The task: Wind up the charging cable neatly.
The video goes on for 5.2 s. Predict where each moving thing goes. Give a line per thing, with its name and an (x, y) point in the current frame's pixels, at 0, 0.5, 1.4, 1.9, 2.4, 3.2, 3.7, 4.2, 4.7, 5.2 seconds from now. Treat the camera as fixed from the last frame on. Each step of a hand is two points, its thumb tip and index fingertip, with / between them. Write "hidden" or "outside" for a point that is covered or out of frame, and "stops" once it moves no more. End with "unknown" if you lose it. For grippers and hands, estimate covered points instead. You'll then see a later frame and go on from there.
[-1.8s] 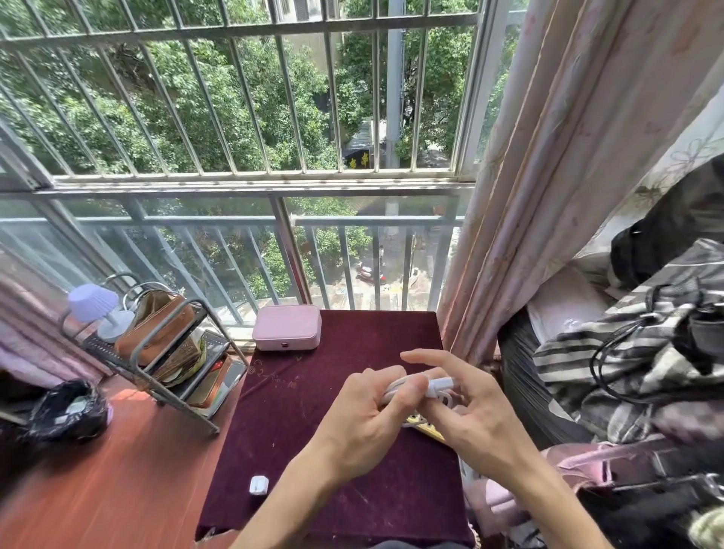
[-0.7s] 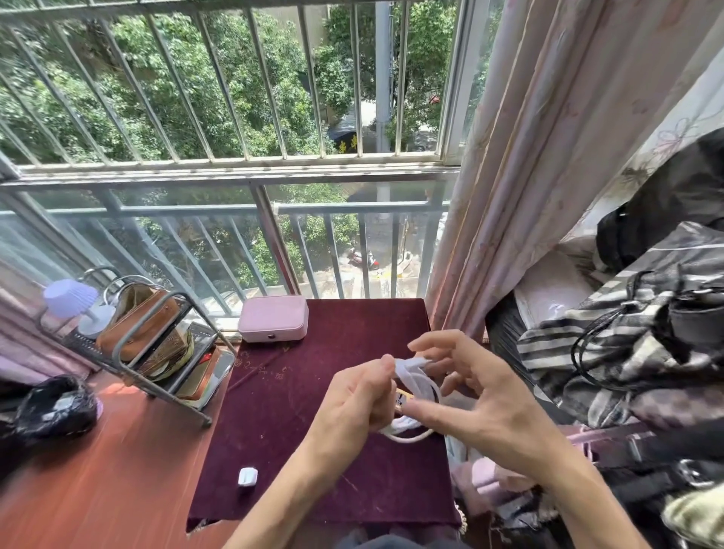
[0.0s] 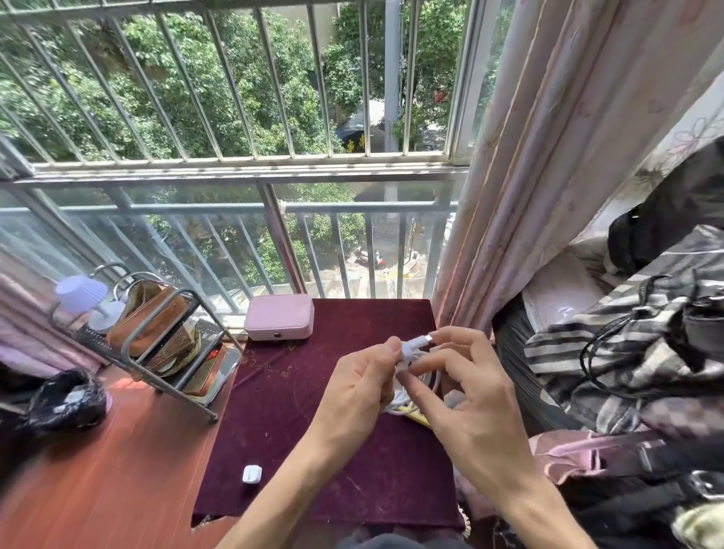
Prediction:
coiled white charging cable: (407, 374) (417, 373) (407, 371) (395, 410) (396, 404) (392, 402) (406, 418) (401, 399) (382, 367) (384, 368)
left hand: (395, 339)/(396, 390) (404, 360)/(423, 383) (388, 353)/(411, 402) (397, 367)/(367, 415) (387, 364)/(372, 402) (377, 358)/(360, 379) (388, 372)/(381, 397) (383, 368)/(406, 411) (386, 383)/(395, 396) (392, 387)/(399, 412)
right hand: (401, 380)/(411, 376) (398, 381)/(414, 323) (403, 368)/(404, 339) (398, 389)/(375, 343) (394, 358)/(400, 344) (403, 381)/(394, 366) (409, 385)/(409, 361) (407, 385)/(407, 359) (403, 381)/(391, 352) (402, 379)/(384, 380)

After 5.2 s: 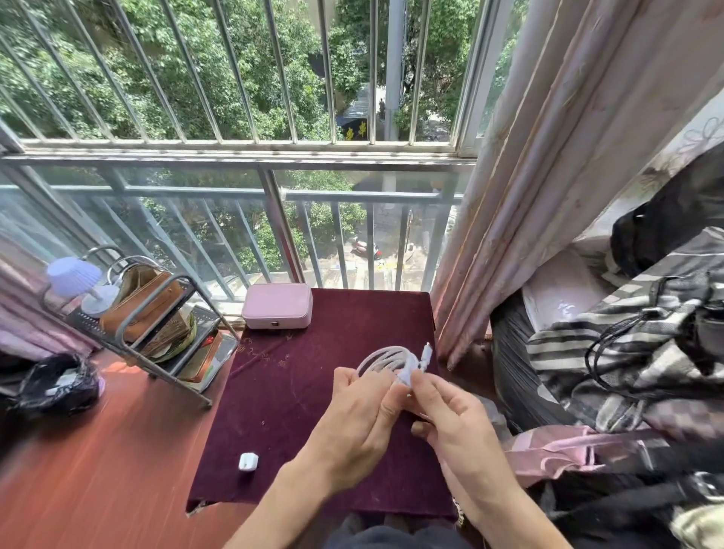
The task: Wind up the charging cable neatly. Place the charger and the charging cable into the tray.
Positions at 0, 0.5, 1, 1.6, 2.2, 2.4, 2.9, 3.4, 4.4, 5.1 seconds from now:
coiled white charging cable: (394, 363) (386, 429) (368, 450) (389, 484) (398, 490) (392, 472) (366, 477) (239, 545) outside outside
small white charger plug: (248, 462) (248, 462) (248, 462) (248, 462) (264, 447) (270, 450) outside outside outside outside
left hand: (402, 383)/(407, 408) (364, 383)/(370, 380) (341, 440)/(351, 445) (256, 461)/(231, 465) (273, 451)/(272, 460) (278, 455)/(277, 463) outside outside outside outside
right hand: (414, 375)/(393, 375) (410, 396)/(394, 409) (372, 449)/(368, 461) (395, 480)/(392, 492) (404, 487)/(400, 493) (398, 471)/(394, 478) (371, 475)/(372, 483) (242, 539)/outside outside/(6, 498) outside

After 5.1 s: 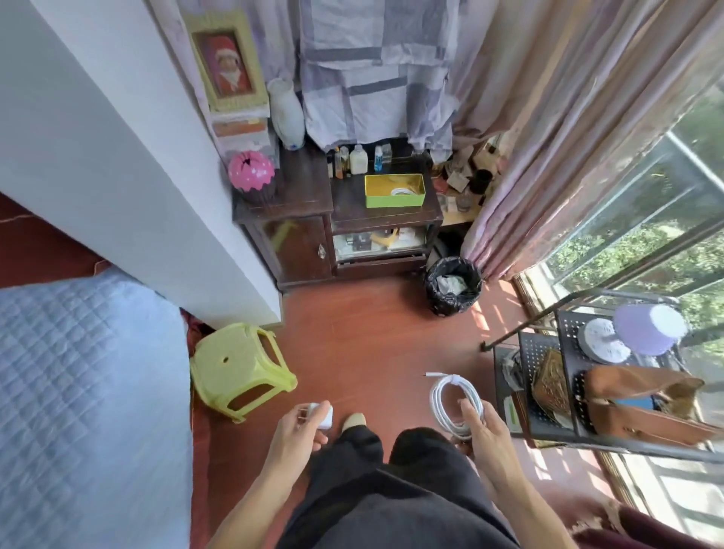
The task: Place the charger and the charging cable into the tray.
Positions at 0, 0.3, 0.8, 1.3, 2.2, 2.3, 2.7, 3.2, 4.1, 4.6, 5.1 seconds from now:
coiled white charging cable: (456, 405) (451, 347) (456, 238) (444, 177) (417, 166) (413, 172) (407, 185) (401, 194) (403, 193) (404, 182) (404, 182)
small white charger plug: (320, 415) (338, 335) (369, 230) (358, 182) (374, 153) (376, 157) (376, 178) (371, 183) (377, 184) hidden hidden
left hand: (324, 408)/(327, 418) (342, 328)/(343, 337) (374, 222)/(371, 234) (362, 173)/(357, 183) (380, 146)/(377, 156) (380, 150)/(378, 158) (381, 175)/(379, 177) (374, 182)/(374, 181) (380, 184)/(377, 181) (374, 190)/(379, 186) (375, 191)/(379, 183)
right hand: (461, 407)/(453, 415) (457, 347)/(451, 357) (460, 236)/(455, 248) (448, 175)/(442, 185) (419, 164)/(422, 165) (417, 170)/(419, 172) (411, 180)/(412, 183) (407, 188)/(407, 188) (415, 188)/(415, 189) (407, 185)/(404, 186) (407, 184)/(404, 182)

